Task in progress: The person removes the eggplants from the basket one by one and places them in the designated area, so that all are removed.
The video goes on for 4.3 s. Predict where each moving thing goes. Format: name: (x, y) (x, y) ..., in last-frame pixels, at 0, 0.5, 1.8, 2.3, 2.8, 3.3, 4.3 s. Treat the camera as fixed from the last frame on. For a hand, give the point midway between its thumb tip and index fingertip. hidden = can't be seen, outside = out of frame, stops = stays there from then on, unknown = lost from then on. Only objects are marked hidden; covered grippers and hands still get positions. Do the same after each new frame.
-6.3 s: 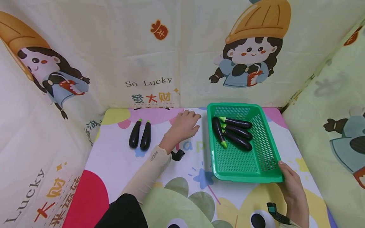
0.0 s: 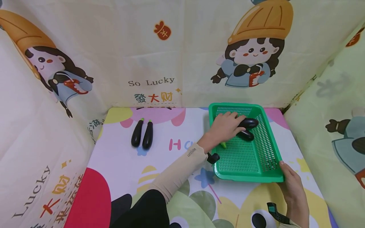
dark purple eggplant with green stem: (245, 124) (233, 116) (199, 121) (190, 126) (182, 129) (173, 130) (171, 121)
left hand: (247, 123) (235, 115) (201, 120) (192, 126) (183, 130) (175, 131) (173, 121)

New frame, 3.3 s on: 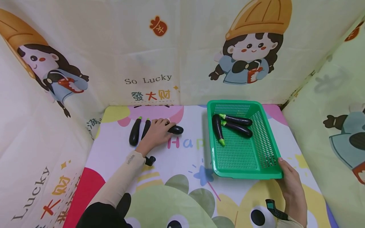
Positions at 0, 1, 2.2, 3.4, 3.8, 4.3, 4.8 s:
dark purple eggplant with green stem: (171, 129) (168, 119) (165, 117) stops
left hand: (173, 129) (172, 119) (168, 116) (171, 114) (179, 115) (192, 120) (206, 122)

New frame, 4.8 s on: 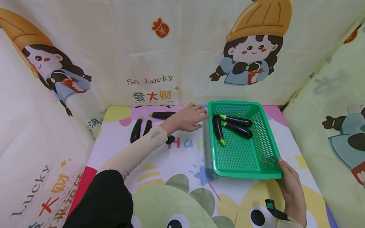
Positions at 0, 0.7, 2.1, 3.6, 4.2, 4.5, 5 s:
dark purple eggplant with green stem: (218, 129) (218, 129) (219, 134) (221, 134) (224, 129) (226, 128) (231, 126)
left hand: (206, 122) (224, 125) (226, 134) (223, 135) (230, 134) (231, 132) (235, 128)

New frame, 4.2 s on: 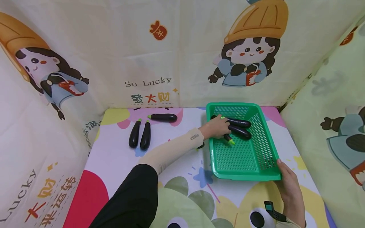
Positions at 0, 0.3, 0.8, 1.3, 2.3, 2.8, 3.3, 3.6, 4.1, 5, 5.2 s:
dark purple eggplant with green stem: (222, 131) (225, 129) (230, 128) (229, 121) (206, 114) (196, 119) (186, 124) (180, 128) (174, 131) (166, 134) (164, 134)
left hand: (228, 136) (230, 133) (234, 130) (232, 121) (208, 113) (197, 118) (187, 122) (182, 124) (177, 128) (170, 136) (169, 136)

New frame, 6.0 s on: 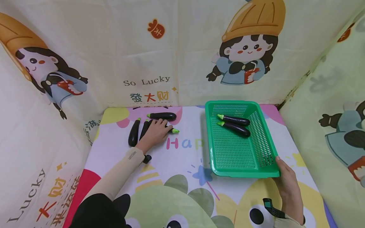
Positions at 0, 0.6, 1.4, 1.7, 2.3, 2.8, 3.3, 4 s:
left hand: (169, 130) (170, 125) (169, 123) (170, 123) (181, 125) (198, 124) (212, 123) (226, 123)

